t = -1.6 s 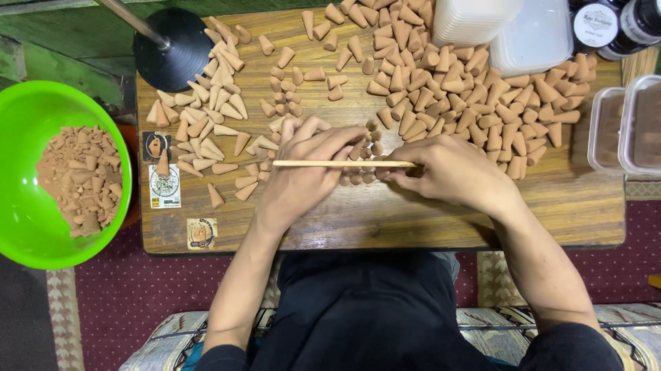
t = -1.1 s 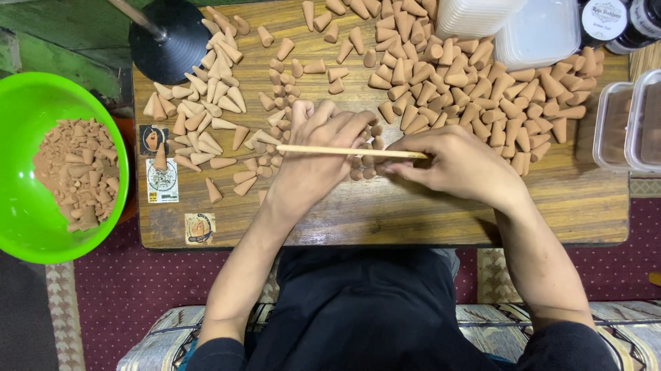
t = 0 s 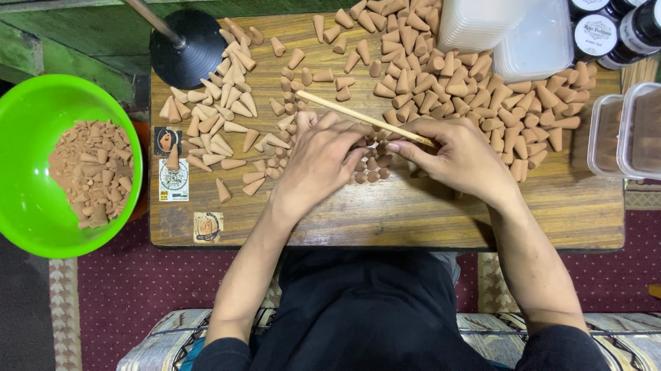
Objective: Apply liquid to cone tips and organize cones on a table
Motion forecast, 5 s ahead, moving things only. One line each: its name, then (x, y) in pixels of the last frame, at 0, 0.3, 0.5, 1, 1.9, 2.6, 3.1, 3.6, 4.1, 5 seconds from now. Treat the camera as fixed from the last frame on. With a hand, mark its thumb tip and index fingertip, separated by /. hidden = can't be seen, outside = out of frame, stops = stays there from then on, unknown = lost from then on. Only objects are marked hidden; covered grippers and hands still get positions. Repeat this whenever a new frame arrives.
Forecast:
wooden-handled paintbrush: (401, 132) (398, 124) (378, 125) (397, 151) (502, 209) stops
clear plastic tub: (477, 6) (477, 6) (477, 6) (477, 6) (477, 6) (477, 6) (477, 6) (477, 6) outside (412, 48)
left hand: (361, 154)/(368, 138) (361, 152)/(365, 132) (352, 138)/(353, 127) (256, 144)/(299, 127) (421, 216)/(422, 209) (344, 121)/(344, 43) (246, 10)/outside (244, 32)/(321, 32) (374, 24)/(366, 11) (364, 95)/outside
right hand: (393, 148)/(387, 144) (395, 145)/(388, 139) (398, 143)/(383, 133) (428, 162)/(410, 146) (496, 214)/(495, 211) (357, 49)/outside (324, 71)/outside outside (451, 9)/outside (398, 112)/outside

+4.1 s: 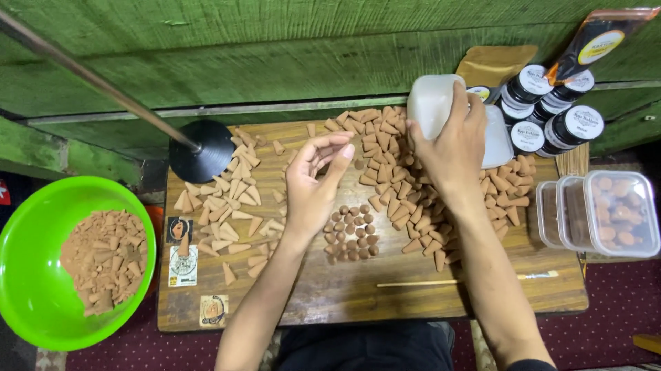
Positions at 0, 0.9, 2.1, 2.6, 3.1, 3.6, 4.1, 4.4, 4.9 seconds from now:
clear plastic tub: (438, 103) (383, 167) (348, 289) (350, 293) (343, 290) (352, 295) stops
left hand: (353, 149)/(347, 138) (349, 206)/(324, 136) (331, 331)/(334, 268) (332, 330)/(336, 270) (326, 326)/(331, 268) (331, 298)/(326, 262) (328, 266)/(325, 264) (326, 268)/(326, 262) (326, 289)/(323, 264)
right hand: (412, 124)/(461, 82) (377, 214)/(411, 140) (381, 311)/(356, 266) (392, 285)/(384, 269) (399, 286)/(398, 283) (380, 265)/(376, 256) (378, 260)/(381, 250) (381, 263)/(380, 253) (377, 278)/(376, 254)

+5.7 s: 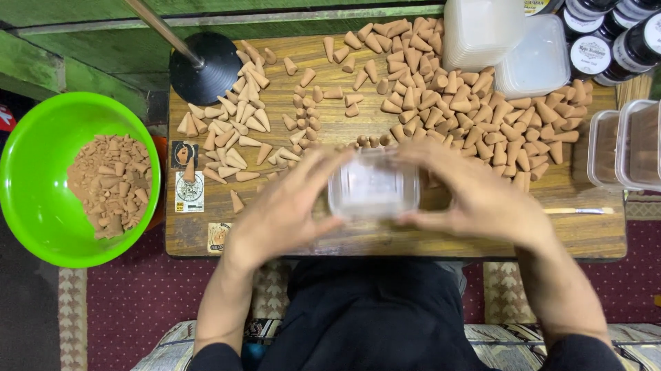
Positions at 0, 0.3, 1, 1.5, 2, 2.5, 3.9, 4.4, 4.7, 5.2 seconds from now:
clear plastic tub: (373, 185) (359, 110) (365, 86) (326, 51) (325, 56) (349, 76) (431, 31) (410, 48) (430, 42) (400, 82)
left hand: (347, 230)/(356, 153) (340, 157)/(334, 88) (320, 116)/(325, 60) (329, 94)/(286, 8) (327, 95)/(283, 13) (349, 114)/(315, 40) (382, 67)/(389, 51) (332, 98)/(336, 85) (358, 77)/(359, 64) (351, 40)/(357, 9)
right hand: (399, 227)/(383, 154) (389, 145)/(375, 75) (390, 121)/(380, 48) (374, 109)/(364, 100) (360, 105)/(366, 106) (420, 103)/(422, 88) (428, 70)/outside (416, 88)/(459, 7) (432, 84)/outside (414, 121)/(424, 29)

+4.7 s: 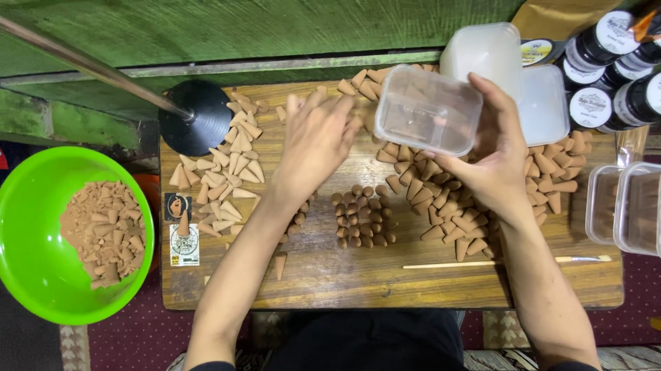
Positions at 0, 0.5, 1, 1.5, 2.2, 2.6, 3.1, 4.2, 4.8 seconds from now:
clear plastic tub: (428, 110) (397, 144) (349, 165) (360, 162) stops
left hand: (353, 131)/(354, 119) (345, 101)/(351, 70) (317, 150)/(334, 133) (328, 145)/(340, 135) (327, 156)/(332, 150) (349, 195)/(353, 186) (332, 213)/(328, 209) (324, 188)/(316, 177) (343, 181)/(339, 175)
right hand: (429, 152)/(481, 76) (411, 185)/(421, 99) (366, 201)/(358, 133) (370, 198)/(370, 132) (383, 176)/(384, 147) (385, 206)/(379, 194) (392, 205)/(388, 203) (388, 165)/(384, 156) (377, 160)/(381, 154)

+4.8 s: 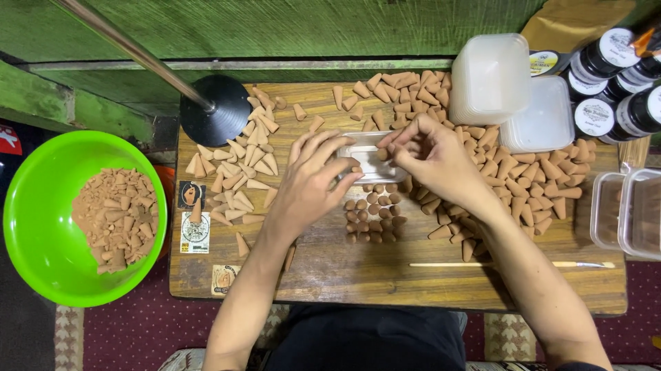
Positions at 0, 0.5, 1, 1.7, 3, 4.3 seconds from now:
brown incense cone: (383, 154) (376, 154) (368, 165) (359, 179) (357, 180) (359, 175)
left hand: (359, 173)/(355, 168) (372, 188)/(355, 170) (363, 195)/(349, 183) (341, 190)/(339, 167) (356, 198)/(349, 179) (353, 192)/(353, 178)
right hand: (393, 154)/(397, 148) (380, 167)/(373, 152) (381, 182)/(375, 179) (378, 186)/(357, 168) (374, 183)/(356, 157) (370, 192)/(376, 192)

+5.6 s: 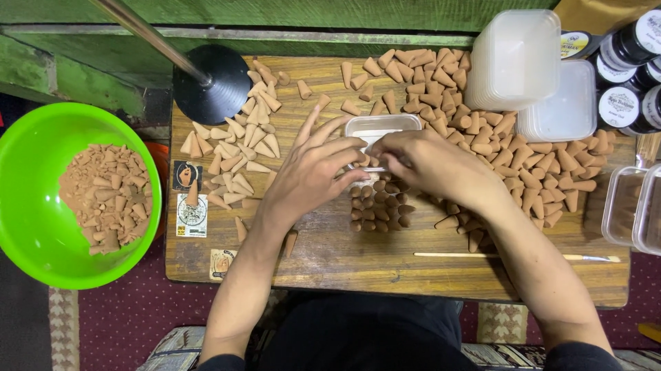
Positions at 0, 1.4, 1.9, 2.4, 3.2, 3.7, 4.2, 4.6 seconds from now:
left hand: (374, 175)/(366, 164) (374, 177)/(366, 157) (371, 178)/(365, 159) (373, 177)/(366, 159) (373, 178)/(365, 159) (373, 179)/(365, 159) (377, 184)/(367, 159) (389, 185)/(384, 182)
right hand: (390, 166)/(383, 169) (386, 161)/(369, 143) (392, 164)/(373, 146) (386, 168)/(386, 168) (387, 172)/(387, 171) (386, 168)/(388, 166) (392, 163)/(395, 158) (416, 194)/(407, 175)

